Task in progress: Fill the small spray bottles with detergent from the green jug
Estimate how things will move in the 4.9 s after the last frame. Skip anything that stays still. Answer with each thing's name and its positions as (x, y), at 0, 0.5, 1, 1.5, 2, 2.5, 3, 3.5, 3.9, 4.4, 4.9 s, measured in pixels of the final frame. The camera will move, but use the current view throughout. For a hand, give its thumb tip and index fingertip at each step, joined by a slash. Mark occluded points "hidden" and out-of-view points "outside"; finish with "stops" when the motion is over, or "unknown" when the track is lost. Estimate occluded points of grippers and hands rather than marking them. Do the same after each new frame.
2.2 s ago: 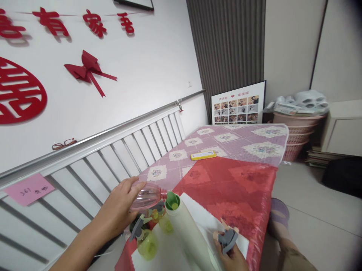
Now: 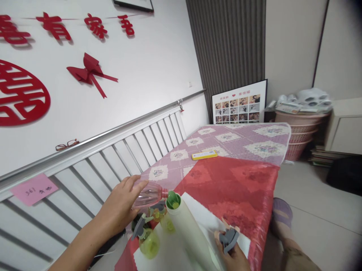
pink translucent spray bottle: (145, 197) (145, 197) (145, 196) (146, 195) (146, 195) (146, 194) (146, 194) (147, 193) (147, 192) stops

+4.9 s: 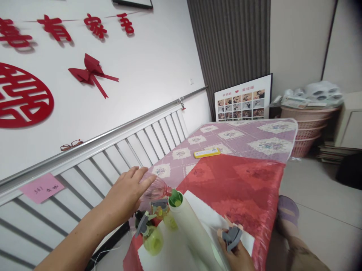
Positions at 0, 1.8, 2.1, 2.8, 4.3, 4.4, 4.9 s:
pink translucent spray bottle: (152, 189) hidden hidden outside outside outside outside
grey and pink spray head with tube: (232, 237) (255, 229) (272, 207) (204, 204) (144, 254) (142, 254) (158, 247)
right hand: (219, 235)/(220, 231) (239, 220)/(241, 214) (252, 204)/(254, 195) (195, 223)/(199, 212) outside outside (148, 266)/(154, 253)

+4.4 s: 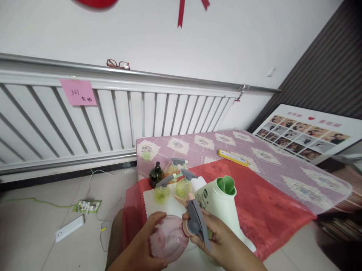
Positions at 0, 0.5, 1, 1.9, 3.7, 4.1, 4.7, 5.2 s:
pink translucent spray bottle: (169, 238) (171, 231) (176, 241) (175, 219) (181, 223) stops
grey and pink spray head with tube: (196, 221) (199, 217) (199, 220) (186, 202) (180, 198) stops
left hand: (158, 266)/(165, 217) (170, 253)/(160, 215) (177, 262)/(165, 223) (168, 238)/(164, 209) unknown
right hand: (189, 234)/(185, 231) (183, 226)/(187, 218) (186, 227)/(182, 219) (175, 222)/(182, 203) unknown

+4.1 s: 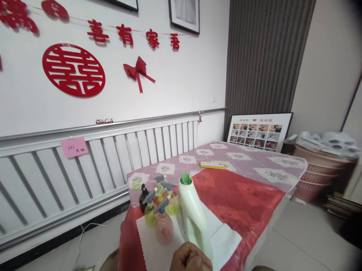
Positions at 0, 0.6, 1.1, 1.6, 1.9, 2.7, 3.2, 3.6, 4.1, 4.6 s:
pink translucent spray bottle: (163, 228) (163, 228) (163, 228) (163, 228) (161, 226) (163, 232) (164, 236) (164, 237) (164, 237) (164, 234)
grey and pink spray head with tube: (162, 206) (162, 206) (162, 206) (162, 206) (162, 206) (162, 208) (162, 213) (162, 214) (161, 210) (193, 179)

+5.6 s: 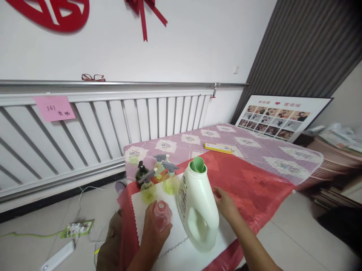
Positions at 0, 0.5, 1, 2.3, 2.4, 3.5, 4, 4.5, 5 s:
pink translucent spray bottle: (162, 216) (163, 213) (166, 209) stops
light green detergent jug: (198, 205) (198, 205) (197, 203) (219, 214) (220, 214) (215, 215) (217, 211) (216, 208) (216, 207)
right hand: (211, 188)/(213, 187) (217, 230)/(218, 222) (206, 208)/(210, 205) (211, 189)/(221, 194) (211, 196)/(220, 202) (205, 165)/(217, 172) (202, 189)/(216, 193) (200, 190)/(216, 192) (199, 190)/(214, 191)

